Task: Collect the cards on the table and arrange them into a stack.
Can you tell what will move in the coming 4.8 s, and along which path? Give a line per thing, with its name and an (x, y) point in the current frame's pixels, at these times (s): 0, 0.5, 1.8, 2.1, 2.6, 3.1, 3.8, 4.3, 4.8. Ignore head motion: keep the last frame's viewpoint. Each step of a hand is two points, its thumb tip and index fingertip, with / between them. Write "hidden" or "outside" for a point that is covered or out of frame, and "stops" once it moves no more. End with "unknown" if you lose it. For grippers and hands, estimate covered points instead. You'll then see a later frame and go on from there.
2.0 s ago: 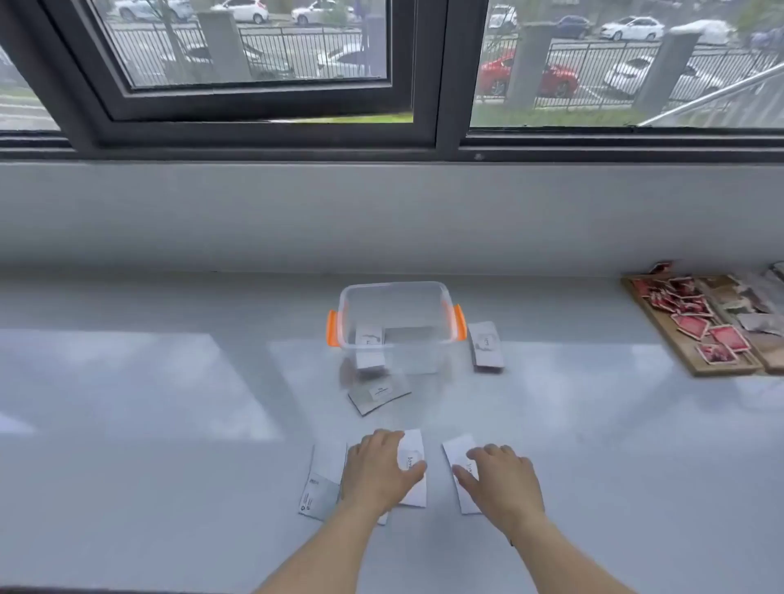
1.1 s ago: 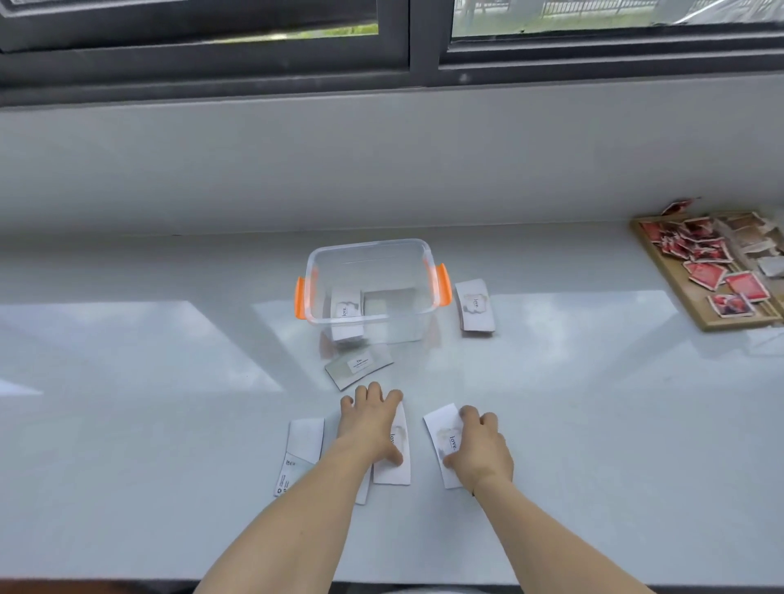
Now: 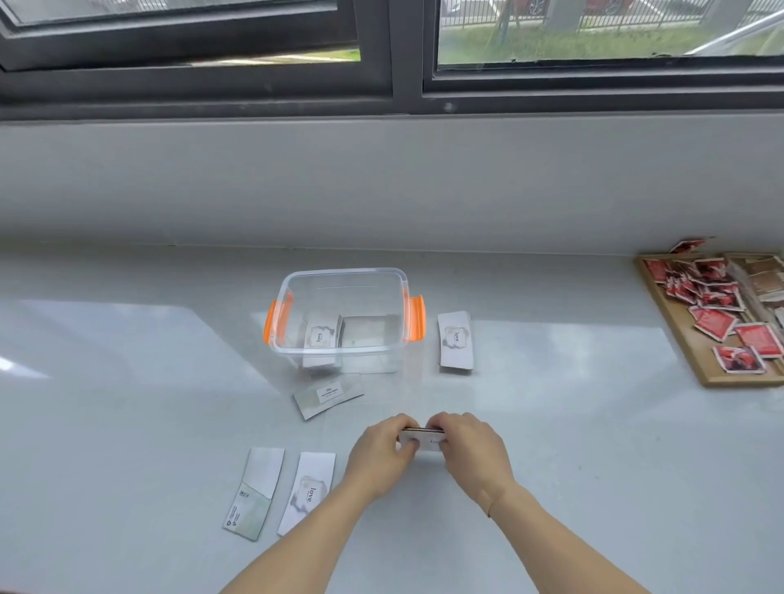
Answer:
grey-green card: (327, 396) (327, 396) (334, 404) (357, 406) hidden hidden hidden hidden hidden
white love card: (307, 494) (307, 494) (307, 494) (307, 494) (307, 494) (307, 494) (304, 509) (308, 510) (389, 425)
left hand: (414, 441)/(421, 433) (413, 432)/(418, 424) (328, 408)/(317, 392) (339, 408)/(351, 395) (387, 445)/(418, 424) (411, 456)/(429, 427) (286, 484)/(332, 482) (310, 467)/(328, 465) (367, 414)/(383, 407)
right hand: (452, 438)/(430, 425) (434, 448)/(436, 440) (438, 436)/(422, 426) (435, 439)/(423, 417) (432, 451)/(433, 397) (435, 448)/(428, 420) (433, 443)/(422, 409) (430, 443)/(428, 400) (426, 454)/(433, 397)

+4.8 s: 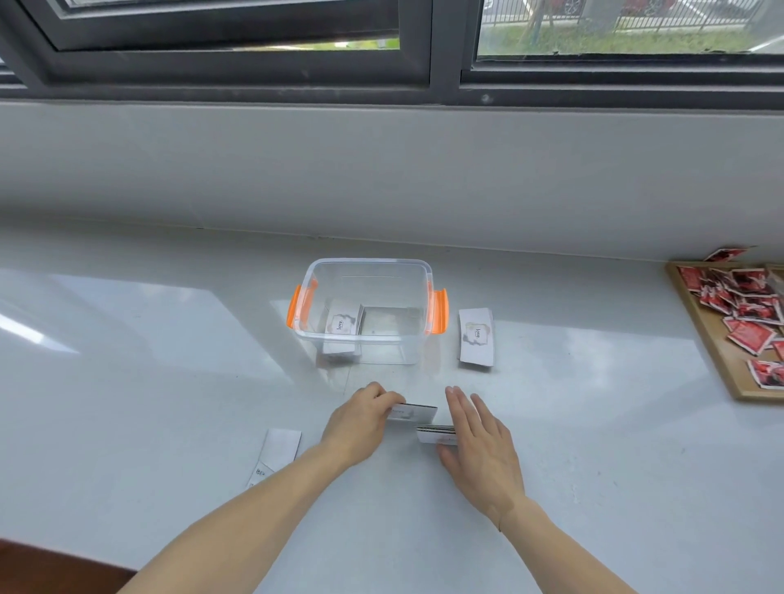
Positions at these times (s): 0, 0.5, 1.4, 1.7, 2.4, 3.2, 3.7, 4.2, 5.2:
stack of white cards: (441, 435) (447, 433) (439, 432) (438, 432) (438, 434) (446, 431) (448, 433) (446, 430) (446, 451)
white and green card: (274, 461) (274, 461) (274, 461) (274, 461) (318, 433) hidden hidden hidden hidden
left hand: (385, 403)/(402, 397) (429, 446)/(449, 418) (307, 455)/(349, 430) (246, 463)/(306, 450) (322, 418)/(323, 414) (433, 428)/(445, 405) (437, 410)/(447, 375) (443, 419)/(451, 412) (429, 458)/(432, 442)
right hand: (443, 447)/(453, 391) (445, 447)/(448, 393) (448, 447)/(447, 426) (448, 444)/(447, 423) (445, 446)/(445, 414) (441, 447)/(454, 391) (443, 451)/(447, 416) (443, 458)/(453, 441) (460, 466)/(459, 453)

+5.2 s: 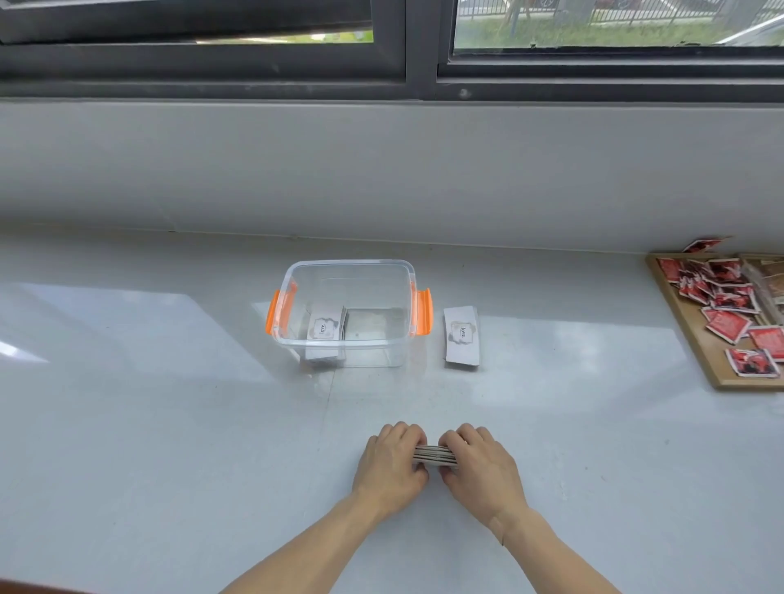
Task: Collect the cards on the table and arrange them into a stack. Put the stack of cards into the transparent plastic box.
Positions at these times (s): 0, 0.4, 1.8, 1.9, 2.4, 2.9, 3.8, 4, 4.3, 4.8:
stack of white cards: (434, 456) (433, 458) (464, 329) (463, 329) (461, 333) (461, 363) (414, 461) (414, 458) (416, 465) (405, 463)
left hand: (417, 464)/(419, 447) (413, 465)/(418, 448) (453, 334)/(452, 330) (451, 334)/(449, 329) (455, 336)/(449, 332) (455, 378)/(450, 364) (399, 473)/(398, 447) (401, 472)/(401, 445) (395, 479)/(400, 451) (343, 475)/(338, 423)
right hand: (448, 470)/(447, 457) (444, 478)/(444, 457) (472, 326)/(476, 326) (471, 326)/(475, 326) (464, 337)/(483, 331) (459, 374)/(470, 358) (435, 472)/(413, 445) (437, 473)/(416, 445) (431, 489)/(425, 459) (419, 482)/(420, 462)

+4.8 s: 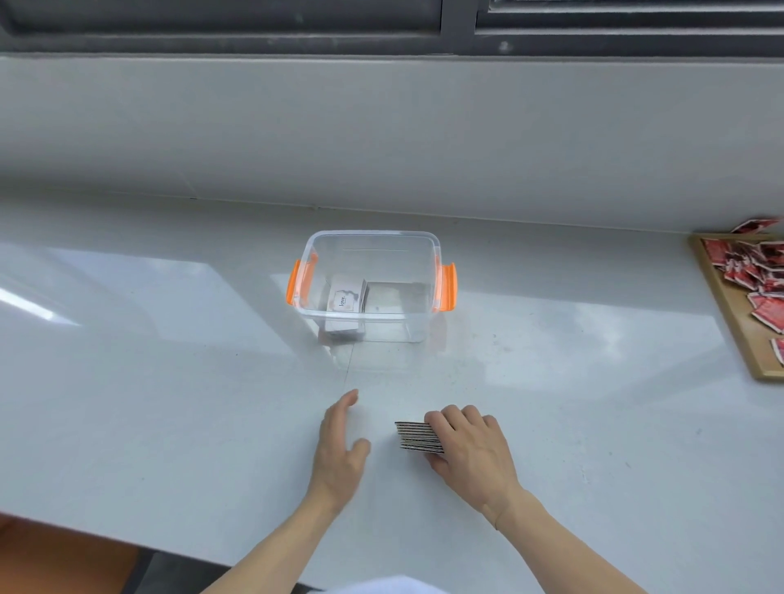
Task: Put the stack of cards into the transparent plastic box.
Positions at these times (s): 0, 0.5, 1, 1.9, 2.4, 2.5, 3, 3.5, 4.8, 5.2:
stack of white cards: (424, 437) (432, 435) (434, 439) (462, 435) (458, 437) (459, 436) (453, 438) (439, 437) (437, 449) (406, 433)
left hand: (361, 445)/(357, 395) (413, 404)/(420, 384) (417, 400)/(432, 387) (432, 457)/(442, 419) (432, 458)/(437, 420) (430, 459)/(436, 421) (430, 455)/(437, 420) (417, 448)/(422, 423) (415, 455)/(416, 409) (388, 444)/(397, 432)
right hand: (437, 457)/(439, 437) (436, 455)/(440, 432) (442, 463)/(444, 441) (535, 465)/(558, 404) (473, 463)/(495, 405) (471, 463)/(498, 405) (457, 460)/(452, 409) (449, 453)/(448, 425) (444, 465)/(448, 435) (403, 442)/(412, 428)

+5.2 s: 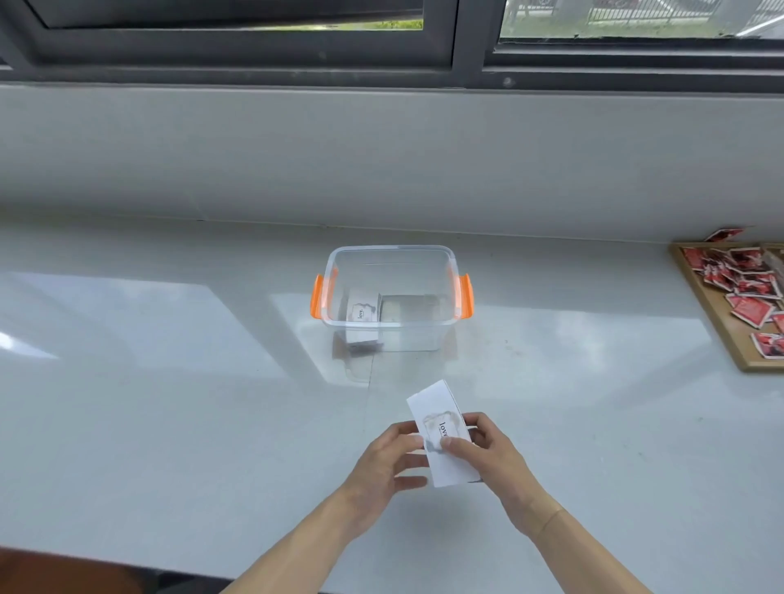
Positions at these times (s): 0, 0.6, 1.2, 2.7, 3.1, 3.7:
stack of white cards: (442, 432) (391, 373) (396, 281) (422, 321) (425, 322) (421, 310)
left hand: (427, 444)/(430, 434) (379, 375)/(380, 368) (390, 274)/(382, 279) (427, 310)/(404, 308) (427, 311)/(402, 306) (423, 308)/(406, 318)
right hand: (443, 440)/(447, 428) (435, 351)/(430, 352) (420, 268)/(429, 242) (423, 268)/(430, 241) (423, 269)/(430, 241) (420, 274)/(427, 245)

